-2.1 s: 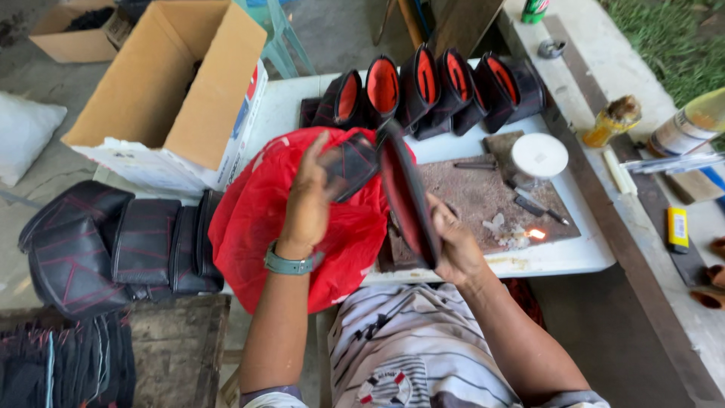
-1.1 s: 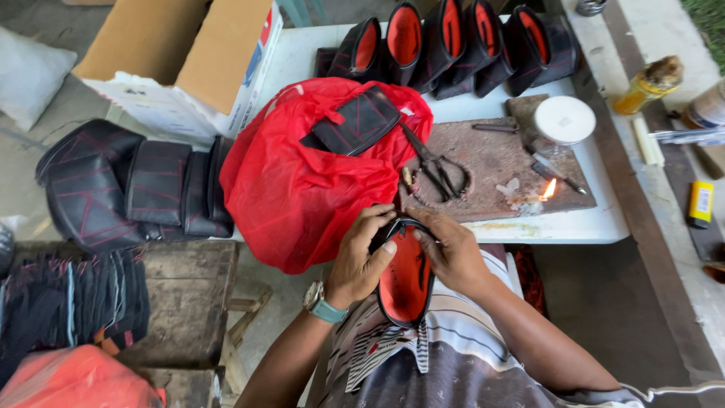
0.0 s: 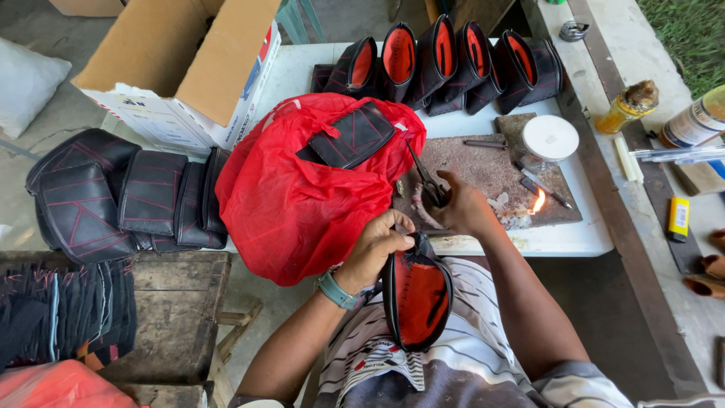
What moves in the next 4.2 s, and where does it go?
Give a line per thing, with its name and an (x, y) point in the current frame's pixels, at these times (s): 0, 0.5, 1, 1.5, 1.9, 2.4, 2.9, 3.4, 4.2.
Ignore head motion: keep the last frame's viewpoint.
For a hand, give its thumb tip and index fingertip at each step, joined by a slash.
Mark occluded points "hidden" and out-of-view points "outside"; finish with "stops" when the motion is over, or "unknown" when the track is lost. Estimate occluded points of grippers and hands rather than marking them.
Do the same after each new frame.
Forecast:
black zip pouch with red lining: (417, 295) (423, 293) (428, 293) (428, 294) (428, 293) (419, 282) (398, 266) (414, 279) (396, 274)
black scissors with wrapped handle: (429, 185) (498, 321) (483, 313) (479, 310) (474, 305) (488, 250) (431, 186) stops
left hand: (409, 240)/(412, 230) (416, 238)/(421, 235) (429, 240)/(436, 236) (432, 240)/(443, 232) (431, 240)/(442, 230) (407, 229)/(420, 221) (379, 257)/(388, 212) (406, 268)/(409, 228) (386, 270)/(387, 234)
right hand: (425, 207)/(438, 167) (519, 336)/(474, 320) (489, 314)/(472, 338) (489, 306)/(469, 330) (477, 313)/(473, 333) (472, 270)/(485, 257) (435, 203)/(435, 166) (523, 265)/(522, 262) (461, 145)/(456, 124)

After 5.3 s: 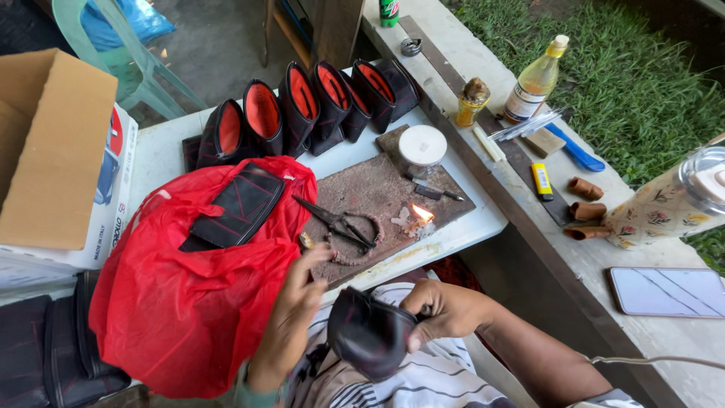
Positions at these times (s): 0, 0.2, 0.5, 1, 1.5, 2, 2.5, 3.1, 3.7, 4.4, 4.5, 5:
black zip pouch with red lining: (369, 332) (385, 309) (404, 302) (419, 304) (456, 282) (471, 252) (471, 242) (467, 242) stops
short dark metal rod: hidden hidden hidden (456, 276) (509, 272) (525, 238) (520, 214) (514, 208) (506, 206) (501, 209) (502, 209) (504, 217)
left hand: (336, 293)/(341, 265) (376, 291)/(381, 293) (393, 284)/(393, 283) (403, 279)/(399, 266) (434, 287)/(425, 268) (448, 262)/(440, 244) (445, 240)/(437, 237) (445, 241)/(436, 237) (441, 242)/(431, 238) stops
right hand: (408, 347)/(405, 341) (416, 313)/(413, 304) (429, 277)/(422, 284) (433, 289)/(438, 285) (474, 281)/(492, 274) (490, 244)/(507, 241) (490, 228)/(503, 221) (484, 225)/(499, 217) (477, 224)/(491, 215) (475, 226)/(489, 217) (475, 224)/(490, 216) (477, 232)/(493, 226)

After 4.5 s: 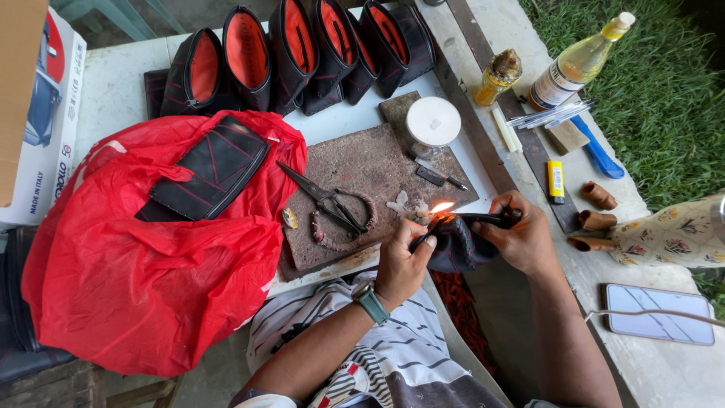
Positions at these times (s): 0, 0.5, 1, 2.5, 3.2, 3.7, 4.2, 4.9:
black zip pouch with red lining: (459, 241) (458, 244) (437, 272) (425, 319) (440, 312) (444, 307) (421, 282) (426, 284)
short dark metal rod: (509, 215) (509, 223) (489, 277) hidden hidden hidden hidden (493, 263)
left hand: (433, 238)/(423, 231) (433, 242)/(425, 235) (413, 300)/(426, 267) (394, 295)/(388, 283) (413, 295)/(424, 287) (442, 305)/(432, 290) (416, 292)/(411, 276) (421, 287)/(405, 272)
right hand: (475, 225)/(493, 219) (475, 234)/(494, 230) (463, 278)/(479, 276) (435, 315)/(432, 300) (445, 314)/(440, 297) (463, 312)/(458, 288) (433, 288)/(427, 272) (458, 285)/(459, 246)

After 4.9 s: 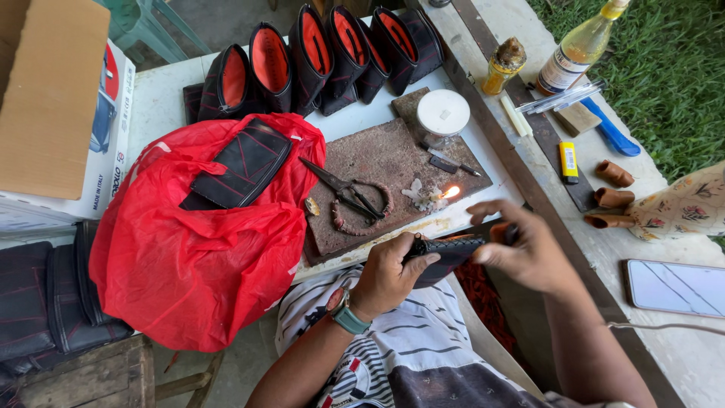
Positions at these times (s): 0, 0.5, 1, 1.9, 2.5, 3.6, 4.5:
black zip pouch with red lining: (442, 256) (452, 266) (479, 240) (475, 222) (479, 253) (449, 273) (400, 284)
short dark metal rod: (505, 232) hidden hidden hidden hidden (502, 248) (459, 260)
left hand: (437, 259)/(422, 248) (427, 233)/(429, 232) (462, 228)/(456, 234) (458, 212)/(447, 228) (456, 265)/(441, 228) (433, 242)/(436, 228) (371, 286)/(358, 235)
right hand: (471, 253)/(472, 220) (464, 265)/(464, 251) (488, 233)/(497, 221) (482, 215)/(491, 202) (500, 259)/(500, 243) (466, 254)/(464, 243) (428, 278)/(424, 265)

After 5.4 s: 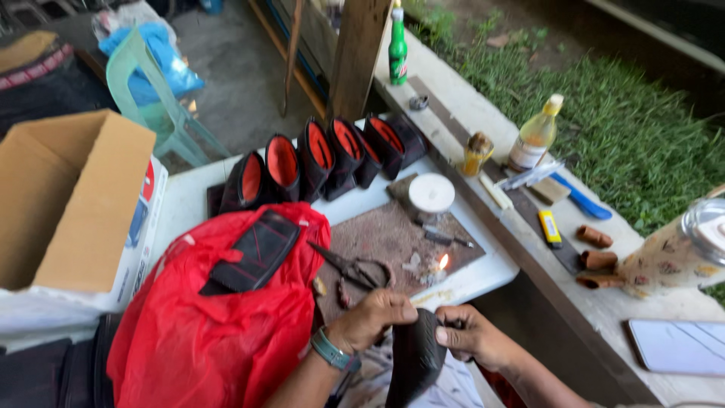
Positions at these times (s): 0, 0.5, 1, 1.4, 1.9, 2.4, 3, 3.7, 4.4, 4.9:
black zip pouch with red lining: (417, 357) (417, 350) (418, 345) (447, 340) (451, 343) (430, 324) (451, 362) (467, 315) (466, 309) (466, 308)
short dark metal rod: hidden hidden hidden (495, 328) (490, 323) (505, 320) (514, 308) (522, 297) (546, 300) (533, 293)
left hand: (414, 310)/(421, 324) (425, 326)/(419, 326) (403, 339)/(395, 339) (429, 336)/(427, 329) (434, 326)/(434, 309) (442, 345)/(448, 329) (441, 350)/(450, 337) (443, 298)/(440, 288) stops
right hand: (436, 333)/(438, 340) (414, 319)/(417, 319) (424, 351)/(434, 340) (464, 334)/(476, 331) (462, 327)/(467, 324) (470, 333)/(465, 313) (464, 340)/(466, 335) (517, 278)/(509, 271) (549, 277)/(533, 279) (550, 273)/(534, 284)

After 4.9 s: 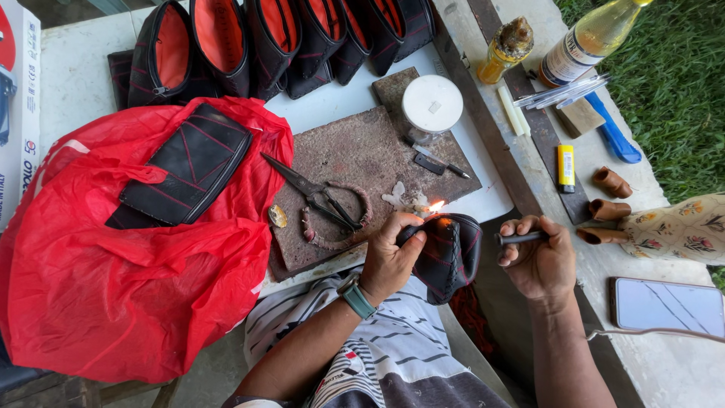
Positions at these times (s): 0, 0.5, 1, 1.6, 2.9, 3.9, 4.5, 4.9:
black zip pouch with red lining: (447, 255) (449, 259) (422, 282) (377, 302) (347, 287) (347, 298) (332, 266) (348, 272)
short dark metal rod: (522, 238) (524, 230) (514, 287) (456, 305) (419, 315) hidden (395, 276) (407, 274)
left hand: (423, 235)/(421, 223) (425, 238)/(423, 228) (415, 309)/(426, 302) (398, 338)/(396, 342) (350, 332)/(350, 338) (329, 301)/(336, 280) (297, 244)/(305, 227) (283, 238)/(270, 229)
right hand: (547, 218)/(527, 230) (524, 231)/(524, 224) (487, 297)/(507, 278) (427, 321)/(444, 299) (402, 326)/(401, 317) (366, 261)/(352, 237) (356, 299)/(351, 267) (379, 305)/(367, 268)

